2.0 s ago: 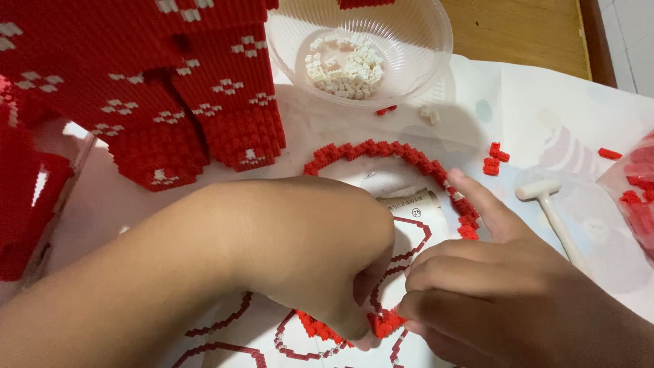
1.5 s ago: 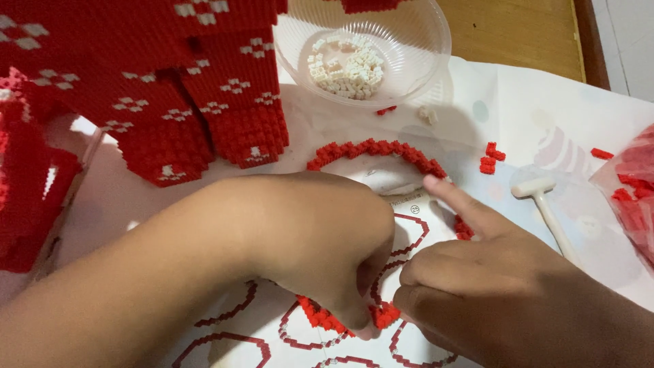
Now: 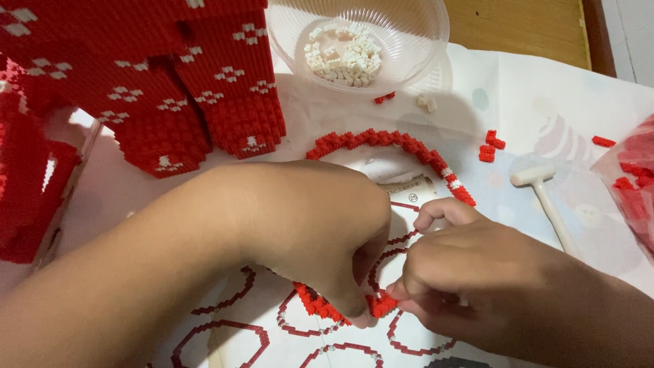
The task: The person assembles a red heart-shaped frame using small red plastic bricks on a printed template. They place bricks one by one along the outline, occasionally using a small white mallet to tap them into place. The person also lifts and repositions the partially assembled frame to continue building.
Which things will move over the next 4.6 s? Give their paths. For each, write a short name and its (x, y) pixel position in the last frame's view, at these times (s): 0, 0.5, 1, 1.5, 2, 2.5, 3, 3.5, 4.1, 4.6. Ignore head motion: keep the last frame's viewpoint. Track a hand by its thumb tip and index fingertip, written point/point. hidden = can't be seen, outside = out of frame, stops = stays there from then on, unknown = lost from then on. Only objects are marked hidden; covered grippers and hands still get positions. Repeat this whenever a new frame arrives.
small white mallet: (547, 201) (547, 201) (547, 201) (547, 201) (489, 276) outside outside (621, 257) (444, 108) (450, 152)
red brick ring frame: (386, 223) (386, 223) (385, 224) (386, 228) (374, 245) (364, 256) (369, 259) (373, 258) (395, 254) (379, 248)
left hand: (363, 327)/(334, 295) (361, 324)/(334, 295) (363, 328)/(336, 296) (356, 323)/(329, 293) (376, 340)/(331, 298) (368, 351)/(322, 301) (375, 357)/(325, 305) (376, 353)/(328, 300) (364, 365)/(333, 312) (341, 363)/(308, 319)
right hand: (404, 291)/(447, 307) (400, 297)/(460, 320) (482, 196)/(484, 203) (571, 262)/(608, 291) (533, 365)/(525, 329) outside outside (651, 347)/(609, 357) (503, 141)/(510, 177) (536, 168)/(534, 197)

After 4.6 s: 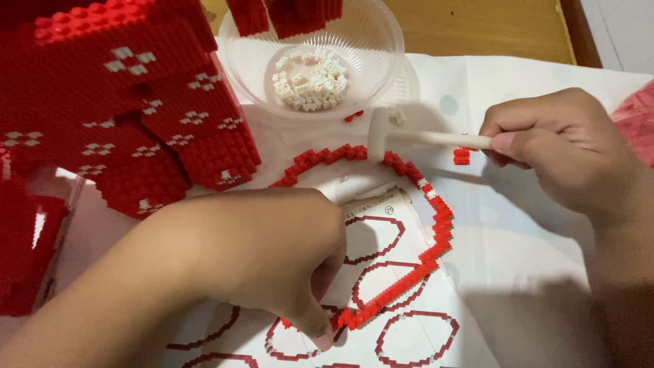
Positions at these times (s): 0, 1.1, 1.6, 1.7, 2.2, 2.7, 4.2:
small white mallet: (419, 138) (415, 155) (444, 164) (454, 180) (458, 201) stops
red brick ring frame: (355, 235) (348, 235) (345, 235) (344, 235) (337, 236) (337, 233) (329, 234)
small red brick: (583, 127) (583, 127) hidden hidden hidden hidden (340, 306)
left hand: (327, 348)/(292, 309) (316, 348)/(285, 310) (314, 350)/(282, 313) (311, 349)/(282, 313) (299, 347)/(278, 316) (299, 343)/(277, 316) (302, 345)/(272, 313)
right hand: (502, 143)/(505, 172) (453, 189)/(482, 190) (495, 198)/(505, 195) (500, 214)/(514, 211) (514, 123)/(506, 124) (552, 115)/(573, 100) (362, 302)/(353, 300)

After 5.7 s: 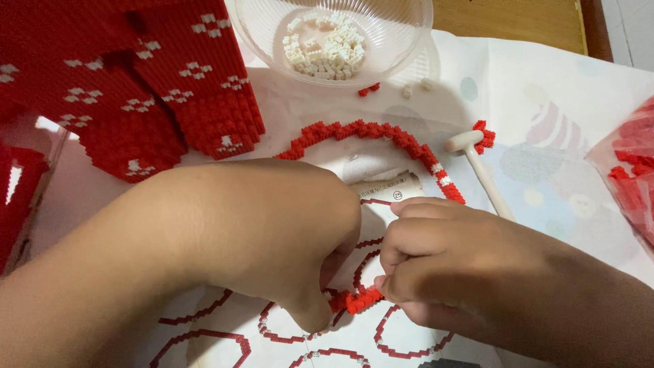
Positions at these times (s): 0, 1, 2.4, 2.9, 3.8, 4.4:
red brick ring frame: (360, 215) (359, 217) (369, 216) (373, 217) (368, 227) (368, 232)
left hand: (322, 330)/(280, 282) (323, 327)/(301, 295) (329, 328)/(301, 297) (332, 328)/(308, 297) (338, 307)/(307, 282) (342, 311)/(306, 280)
right hand: (394, 292)/(416, 306) (421, 313)/(390, 270) (409, 202)/(446, 178) (431, 165)/(447, 180) outside outside/(595, 181)

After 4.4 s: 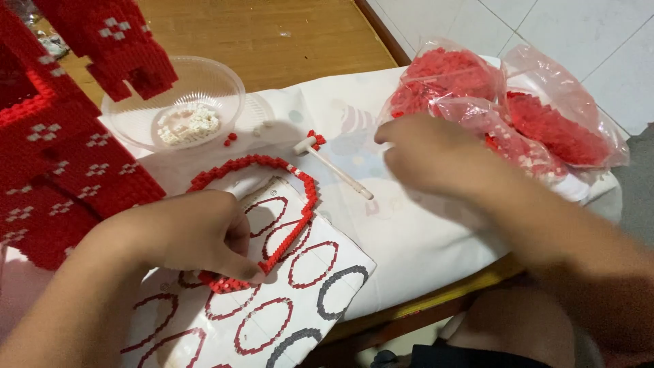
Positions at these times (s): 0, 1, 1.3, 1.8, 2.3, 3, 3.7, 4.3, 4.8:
red brick ring frame: (250, 222) (244, 223) (242, 225) (243, 226) (240, 226) (240, 227) (240, 227) stops
left hand: (258, 281)/(220, 270) (259, 283)/(222, 269) (258, 285)/(218, 268) (259, 287)/(218, 272) (256, 287)/(221, 272) (255, 289)/(217, 275) (252, 290)/(216, 274) (258, 299)/(219, 280) (257, 298)/(216, 279)
right hand: (403, 153)/(378, 138) (383, 154)/(385, 158) (396, 167)/(392, 154) (399, 150)/(386, 154) (396, 170)/(392, 163) (406, 155)/(398, 155) (410, 171)/(406, 157) (401, 137)/(381, 144) (403, 136)/(380, 131)

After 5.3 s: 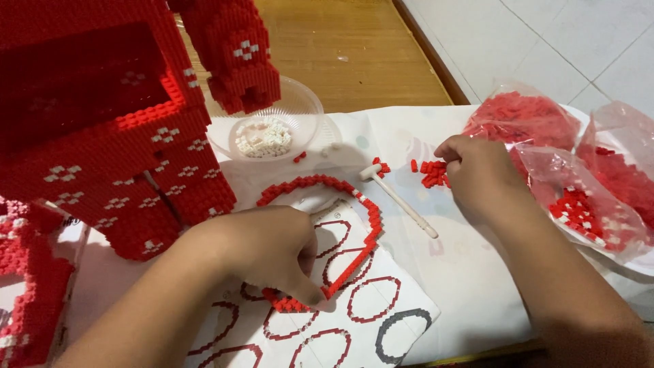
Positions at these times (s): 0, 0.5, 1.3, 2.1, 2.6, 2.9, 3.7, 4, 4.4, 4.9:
red brick ring frame: (315, 242) (311, 235) (302, 228) (298, 234) (294, 236) (294, 235) (291, 225) stops
small red brick: (414, 166) (381, 174) (328, 187) (314, 215) (335, 227) (345, 235) (332, 245) (332, 248) stops
left hand: (325, 312)/(288, 286) (319, 308)/(288, 291) (320, 303)/(294, 292) (290, 310)/(250, 282) (291, 315)/(240, 278) (290, 314)/(240, 281) (310, 281)/(274, 265) (317, 291)/(276, 270) stops
right hand: (468, 165)/(440, 158) (409, 170)/(424, 164) (328, 208)/(326, 189) (328, 225)/(325, 227) (350, 241)/(349, 238) (356, 246)/(354, 242) (342, 255)/(340, 260) (342, 258)/(348, 259) (342, 257)/(358, 256) (344, 254)/(359, 254)

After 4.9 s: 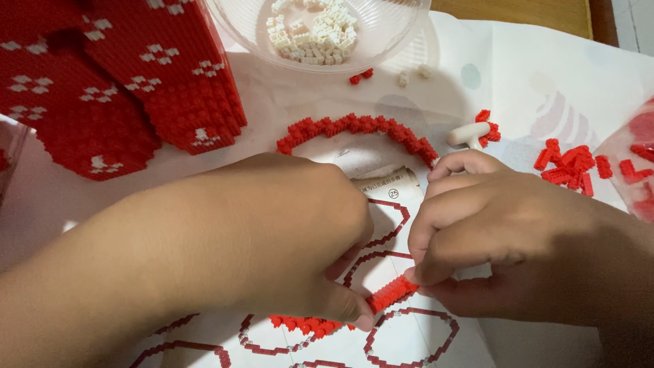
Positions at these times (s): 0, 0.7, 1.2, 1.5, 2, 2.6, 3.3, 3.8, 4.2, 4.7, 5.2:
red brick ring frame: (353, 225) (352, 223) (351, 223) (353, 223) (354, 222) (362, 226) (342, 237) (353, 238) stops
left hand: (363, 323)/(306, 270) (364, 324)/(303, 269) (360, 323)/(288, 272) (359, 324)/(301, 277) (362, 323)/(306, 271) (365, 323)/(312, 280) (302, 260)/(260, 265) (286, 283)/(345, 271) (268, 273)/(370, 259) (290, 284)/(382, 233) (395, 294)/(349, 294)
right hand: (418, 275)/(444, 288) (413, 280)/(450, 294) (411, 282)/(464, 293) (412, 275)/(444, 294) (410, 264)/(451, 292) (435, 180)/(450, 162) (424, 195)/(439, 210) (498, 135)/(509, 158) (516, 128)/(531, 156) (506, 133)/(524, 160) (535, 132)/(530, 142)

